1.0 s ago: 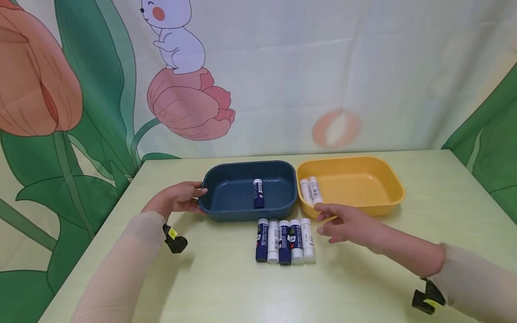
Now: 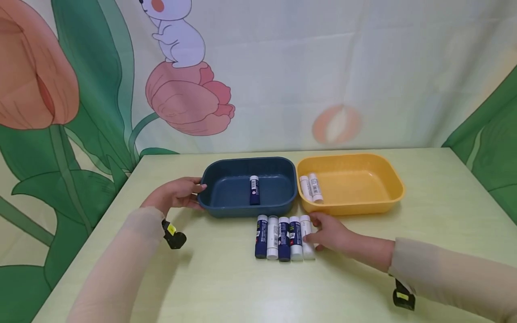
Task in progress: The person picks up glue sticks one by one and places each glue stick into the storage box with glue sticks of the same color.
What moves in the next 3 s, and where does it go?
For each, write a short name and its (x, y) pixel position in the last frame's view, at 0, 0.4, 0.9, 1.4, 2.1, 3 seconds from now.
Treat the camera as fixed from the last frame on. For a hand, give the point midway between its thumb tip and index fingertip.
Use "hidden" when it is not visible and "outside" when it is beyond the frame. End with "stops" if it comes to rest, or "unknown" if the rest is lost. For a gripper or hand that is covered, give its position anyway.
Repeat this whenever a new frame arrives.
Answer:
white glue stick: (308, 237) (308, 237) (309, 238) (313, 240) (326, 200) (334, 127)
right hand: (295, 221) (295, 221) (296, 222) (300, 222) (309, 185) (315, 125)

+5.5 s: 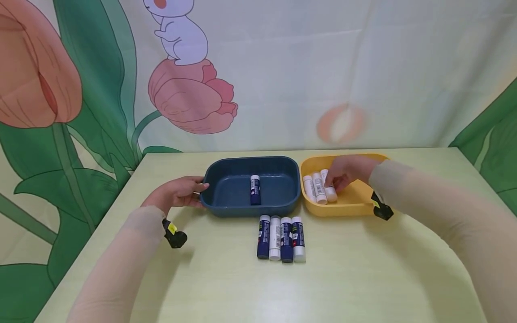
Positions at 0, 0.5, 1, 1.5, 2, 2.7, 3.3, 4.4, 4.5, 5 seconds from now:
navy glue stick with white ends: (298, 239) (298, 239) (298, 239) (298, 239) (298, 239) (298, 239) (298, 239) (301, 238) (303, 237) (308, 203)
right hand: (311, 183) (311, 183) (314, 183) (321, 165) (326, 164) (299, 211) (291, 220) (288, 221) (290, 221) (294, 189)

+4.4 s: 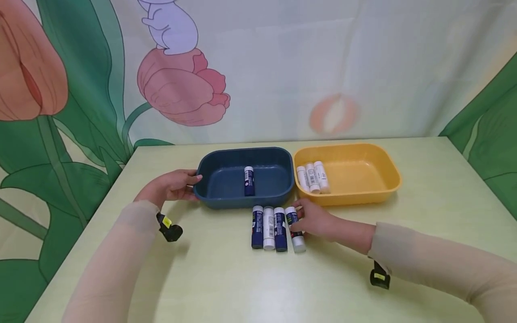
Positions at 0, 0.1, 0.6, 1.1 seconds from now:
navy glue stick with white ends: (295, 229) (296, 228) (301, 194) (289, 125)
right hand: (282, 213) (283, 212) (287, 180) (275, 121)

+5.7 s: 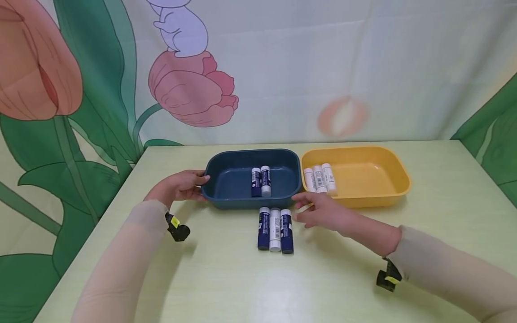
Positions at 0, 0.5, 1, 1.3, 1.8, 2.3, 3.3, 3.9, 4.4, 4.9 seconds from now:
navy glue stick: (287, 231) (287, 231) (290, 230) (291, 229) (294, 226) (305, 208) (293, 128) (278, 156) (278, 171) (275, 181)
right hand: (283, 203) (277, 214) (278, 215) (280, 213) (283, 210) (292, 191) (280, 125) (267, 153) (267, 170) (266, 177)

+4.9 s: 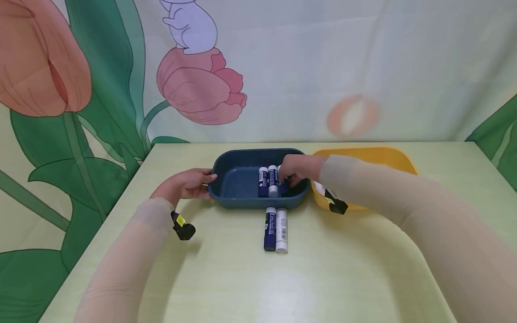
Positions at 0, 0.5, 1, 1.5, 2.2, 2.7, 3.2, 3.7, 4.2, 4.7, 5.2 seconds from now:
white glue stick with barcode: (282, 231) (282, 231) (282, 231) (282, 231) (282, 231) (281, 231) (282, 230) (286, 230) (293, 236) (316, 201) (347, 134)
right hand: (273, 177) (270, 174) (277, 163) (280, 155) (279, 205) (276, 215) (275, 214) (276, 217) (282, 219) (302, 188) (328, 129)

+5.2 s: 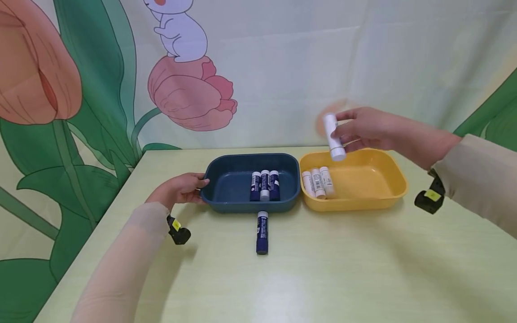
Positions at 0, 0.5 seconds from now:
white glue stick with barcode: (334, 137) (338, 122)
right hand: (316, 133) (319, 120)

